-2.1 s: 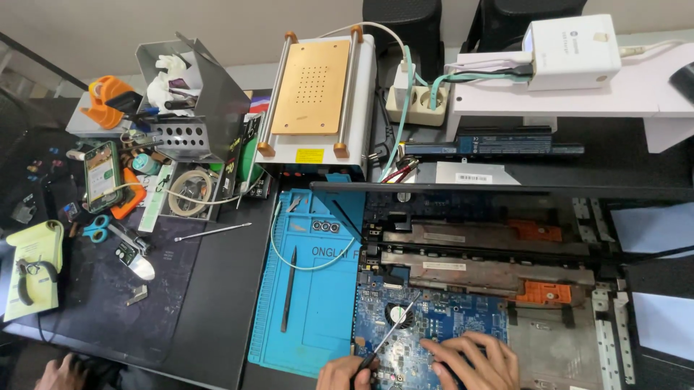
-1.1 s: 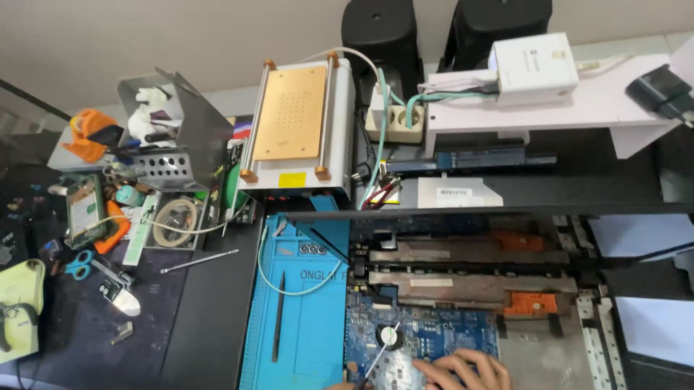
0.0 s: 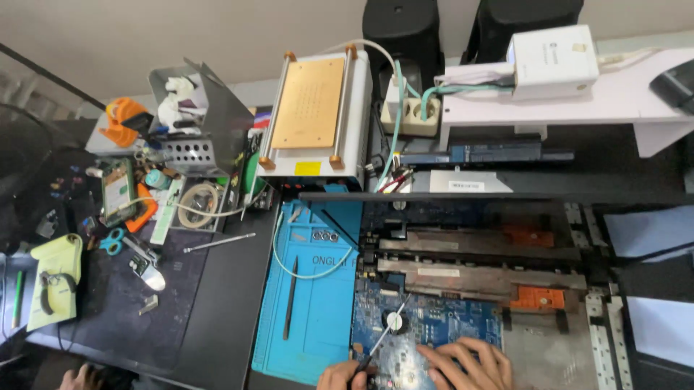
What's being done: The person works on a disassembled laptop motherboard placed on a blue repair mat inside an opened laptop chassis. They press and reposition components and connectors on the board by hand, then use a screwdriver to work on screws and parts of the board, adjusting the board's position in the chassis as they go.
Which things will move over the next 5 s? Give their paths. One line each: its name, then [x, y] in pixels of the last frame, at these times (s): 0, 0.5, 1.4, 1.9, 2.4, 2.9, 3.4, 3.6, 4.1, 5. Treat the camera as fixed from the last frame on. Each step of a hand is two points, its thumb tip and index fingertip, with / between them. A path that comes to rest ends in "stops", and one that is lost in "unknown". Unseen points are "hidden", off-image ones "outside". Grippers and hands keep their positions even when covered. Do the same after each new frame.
right hand: [430, 364]/[422, 344] [429, 361]/[419, 338] [431, 360]/[420, 339] [431, 361]/[420, 339] [431, 360]/[420, 338] [431, 366]/[421, 341] [452, 389]/[447, 340] [454, 386]/[451, 333] [456, 371]/[454, 328] [454, 379]/[449, 339]

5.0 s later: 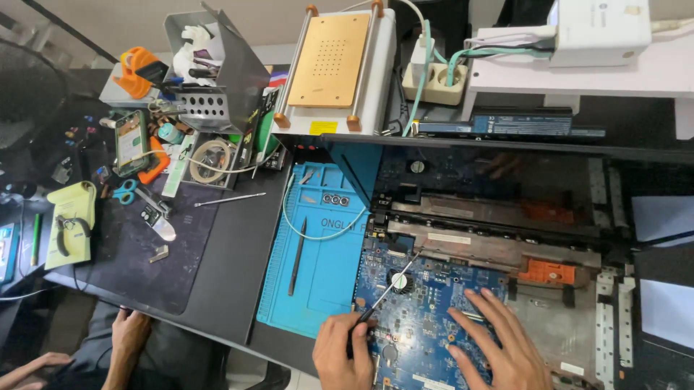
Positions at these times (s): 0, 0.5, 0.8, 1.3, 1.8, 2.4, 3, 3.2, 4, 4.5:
black-handled screwdriver: [378, 301] [380, 302] [399, 298] [401, 265] [410, 267] [408, 266] [408, 267] [408, 269] [449, 293] [449, 291]
left hand: [360, 321]/[362, 321] [362, 321]/[363, 320] [376, 316]/[374, 310] [381, 280]/[376, 278] [386, 285]/[380, 283] [385, 283]/[380, 283] [385, 285]/[379, 285] [384, 286]/[380, 287] [419, 300]/[414, 306] [418, 301]/[413, 306]
right hand: [453, 347]/[451, 309] [452, 349]/[451, 310] [454, 347]/[451, 310] [469, 342]/[477, 306] [468, 337]/[492, 292] [470, 337]/[487, 293] stops

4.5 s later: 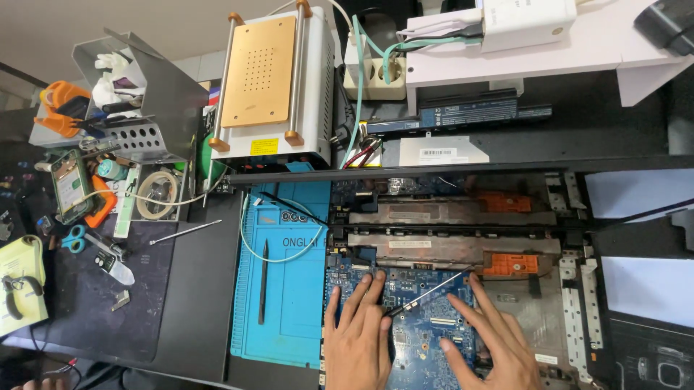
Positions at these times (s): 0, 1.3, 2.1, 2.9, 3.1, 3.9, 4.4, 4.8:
black-handled screwdriver: [415, 300] [412, 306] [389, 298] [363, 268] [365, 267] [368, 272] [388, 298] [388, 298]
left hand: [385, 316]/[382, 321] [378, 322]/[376, 326] [358, 314]/[359, 312] [336, 289]/[331, 285] [337, 291]/[332, 286] [339, 296]/[335, 292] [359, 316]/[355, 320] [360, 316]/[357, 322]
right hand: [446, 341]/[452, 293] [460, 304]/[470, 272] [467, 301]/[478, 281] [466, 300]/[474, 279] [466, 301]/[475, 279] [463, 303]/[473, 279] [464, 303]/[473, 277] [468, 307]/[473, 278]

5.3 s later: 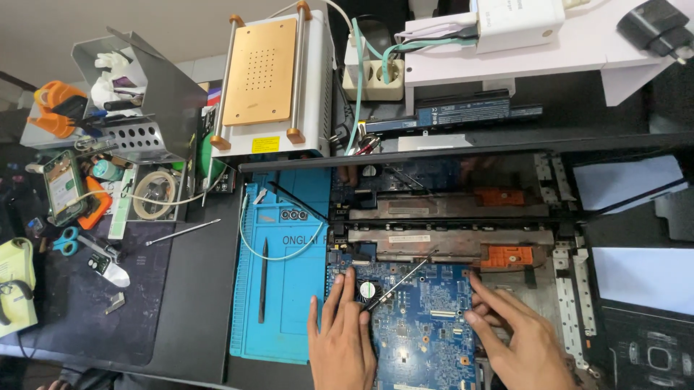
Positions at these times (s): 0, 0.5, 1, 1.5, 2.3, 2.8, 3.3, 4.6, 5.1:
black-handled screwdriver: [388, 292] [387, 296] [418, 332] [420, 330] hidden hidden [393, 332] [390, 290] [373, 276]
blue laptop motherboard: [402, 327] [401, 326] [399, 325] [403, 326] [402, 308] stops
left hand: [362, 313]/[361, 318] [363, 312]/[363, 313] [388, 342]/[385, 344] [385, 338]/[385, 344] unknown
right hand: [467, 311]/[473, 273] [467, 314]/[474, 274] [466, 318]/[470, 278] [447, 325]/[438, 300] unknown

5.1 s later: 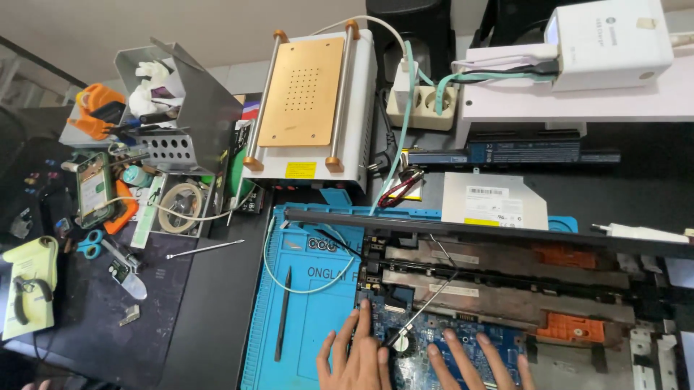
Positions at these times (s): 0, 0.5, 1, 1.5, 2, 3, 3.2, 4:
black-handled screwdriver: [408, 325] [402, 325] [406, 332] [406, 327] [409, 329] [388, 338] [389, 340] [376, 333]
blue laptop motherboard: [432, 364] [432, 364] [437, 369] [436, 372] [432, 374] [440, 384] stops
left hand: [381, 344]/[376, 351] [383, 345]/[378, 351] [382, 347]/[380, 352] [383, 347]/[379, 350] [381, 349]/[381, 351] [364, 369]/[377, 361] [364, 368]/[377, 367] [356, 359]/[359, 340]
right hand: [438, 387]/[433, 356] [455, 386]/[466, 342] [453, 383]/[471, 341] [452, 387]/[469, 346] [440, 386]/[442, 339] [388, 358]/[372, 303] [388, 357]/[373, 306] [387, 345]/[373, 310]

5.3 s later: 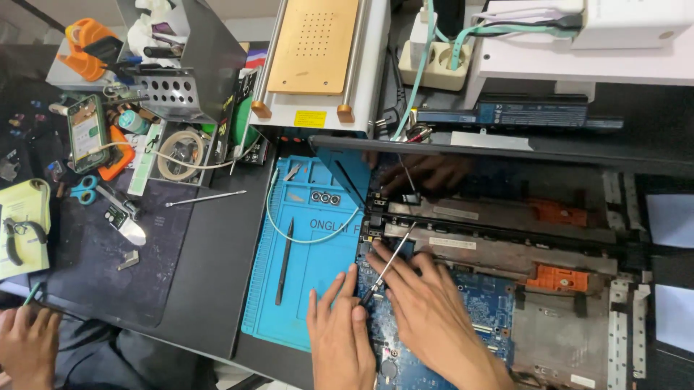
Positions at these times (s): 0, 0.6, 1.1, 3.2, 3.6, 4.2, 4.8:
black-handled screwdriver: [378, 280] [388, 283] [389, 293] [420, 294] [427, 304] stops
blue laptop motherboard: [434, 334] [427, 325] [424, 320] [430, 299] [427, 307] [427, 319] [424, 317]
left hand: [358, 309]/[362, 304] [362, 309]/[360, 292] [362, 311]/[362, 319] [393, 300]/[383, 306] [393, 304]/[383, 314] [402, 311]/[393, 317] [404, 310]/[394, 316]
right hand: [393, 299]/[372, 255] [400, 316]/[368, 265] [437, 346]/[433, 296] unknown

